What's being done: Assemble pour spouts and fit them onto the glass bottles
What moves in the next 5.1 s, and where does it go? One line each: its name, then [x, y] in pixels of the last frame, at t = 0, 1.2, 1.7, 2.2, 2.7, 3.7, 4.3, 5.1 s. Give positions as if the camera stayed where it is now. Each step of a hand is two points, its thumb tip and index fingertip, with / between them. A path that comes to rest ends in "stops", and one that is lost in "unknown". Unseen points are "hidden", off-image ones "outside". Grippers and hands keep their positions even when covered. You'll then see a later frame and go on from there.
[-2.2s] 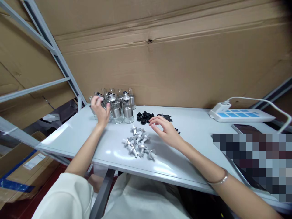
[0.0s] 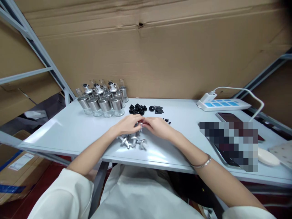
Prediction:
silver metal pour spout: [141, 126] [146, 124] [143, 112] [148, 110] [152, 121] stops
left hand: [140, 124]/[144, 124] [144, 122]/[142, 122] [141, 112]/[138, 114] [152, 116]/[144, 110] [155, 129]/[157, 121] [155, 132]/[155, 125] stops
right hand: [143, 125]/[143, 127] [148, 118]/[154, 122] [143, 116]/[147, 117] [151, 107]/[154, 114] [150, 112]/[158, 120] [168, 111]/[166, 114] [165, 118]/[161, 119] [156, 114]/[153, 117]

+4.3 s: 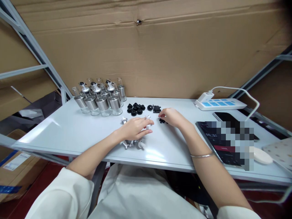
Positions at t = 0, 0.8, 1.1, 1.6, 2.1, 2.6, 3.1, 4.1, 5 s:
tiny black spout tip cap: hidden [152, 114] [153, 113] [154, 111] [155, 108] [152, 115] [152, 115] [152, 117] [153, 119]
right hand: [163, 117]/[159, 118] [154, 113]/[151, 116] [155, 109]/[153, 112] [153, 107]/[158, 108] [156, 108]/[155, 108] [152, 116]/[149, 112] [151, 118]/[152, 114] [153, 112]/[148, 115] [153, 118]/[152, 118]

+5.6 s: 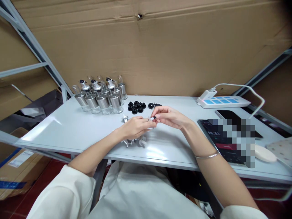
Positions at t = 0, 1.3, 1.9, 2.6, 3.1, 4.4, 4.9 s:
silver metal pour spout: [151, 120] [151, 120] [150, 119] [151, 117] [153, 116] [155, 112] [155, 112]
left hand: [151, 129]/[154, 127] [151, 129]/[154, 128] [150, 127]/[154, 126] [150, 125]/[156, 122] [151, 125]/[151, 115] [137, 112]/[139, 108] [135, 113]/[137, 111]
right hand: [155, 117]/[154, 117] [154, 118]/[154, 117] [152, 118]/[150, 117] [150, 117]/[151, 117] [154, 111]/[155, 112] [154, 110]/[156, 111] [155, 109]/[157, 110]

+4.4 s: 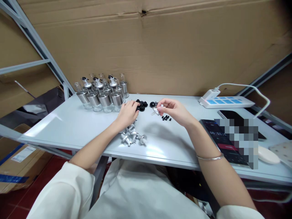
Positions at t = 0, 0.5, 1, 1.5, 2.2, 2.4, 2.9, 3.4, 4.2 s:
black ribbed stopper: hidden [137, 109] [137, 111] [139, 108] [147, 111] [148, 112] [149, 112] stops
left hand: [138, 111]/[140, 107] [136, 112]/[138, 110] [136, 112]/[138, 112] [138, 110]/[139, 105] [144, 114]/[140, 112] [144, 115]/[142, 113] [147, 115]/[148, 110] [147, 116]/[148, 112] [148, 117]/[149, 114]
right hand: [156, 108]/[158, 109] [157, 108]/[159, 109] [156, 107]/[159, 109] [156, 108]/[158, 109] [154, 110]/[155, 112] [154, 111]/[154, 112] [154, 112]/[154, 113] [153, 113]/[154, 115] [152, 113]/[154, 115]

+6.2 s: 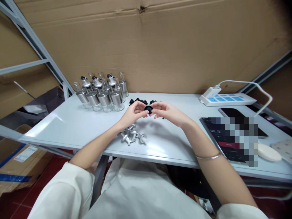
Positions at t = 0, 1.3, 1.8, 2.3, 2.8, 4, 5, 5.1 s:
black ribbed stopper: [148, 109] [149, 114] [149, 114] [149, 112] [149, 113] stops
left hand: [150, 112]/[145, 108] [151, 118]/[145, 113] [152, 118]/[145, 112] [151, 116]/[145, 111] [151, 119]/[145, 112] [151, 116]/[146, 112] [150, 118]/[150, 111] [150, 119]/[150, 112]
right hand: [151, 111]/[150, 109] [151, 117]/[151, 112] [151, 117]/[151, 112] [151, 117]/[150, 110] [151, 117]/[150, 112] [150, 117]/[151, 112] [152, 114]/[154, 113] [152, 114]/[153, 113]

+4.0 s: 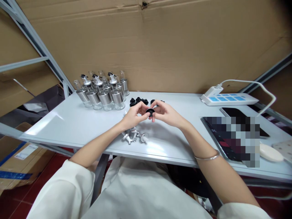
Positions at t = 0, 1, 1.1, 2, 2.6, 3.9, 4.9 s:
left hand: [152, 115]/[147, 111] [151, 117]/[151, 110] [151, 118]/[151, 111] [154, 120]/[157, 111] [153, 120]/[157, 112] [154, 121]/[157, 114] [153, 120]/[157, 115]
right hand: [151, 116]/[152, 111] [153, 113]/[155, 112] [153, 113]/[154, 112] [153, 116]/[153, 116] [166, 105]/[161, 106] [159, 113]/[156, 114] [158, 105]/[161, 104]

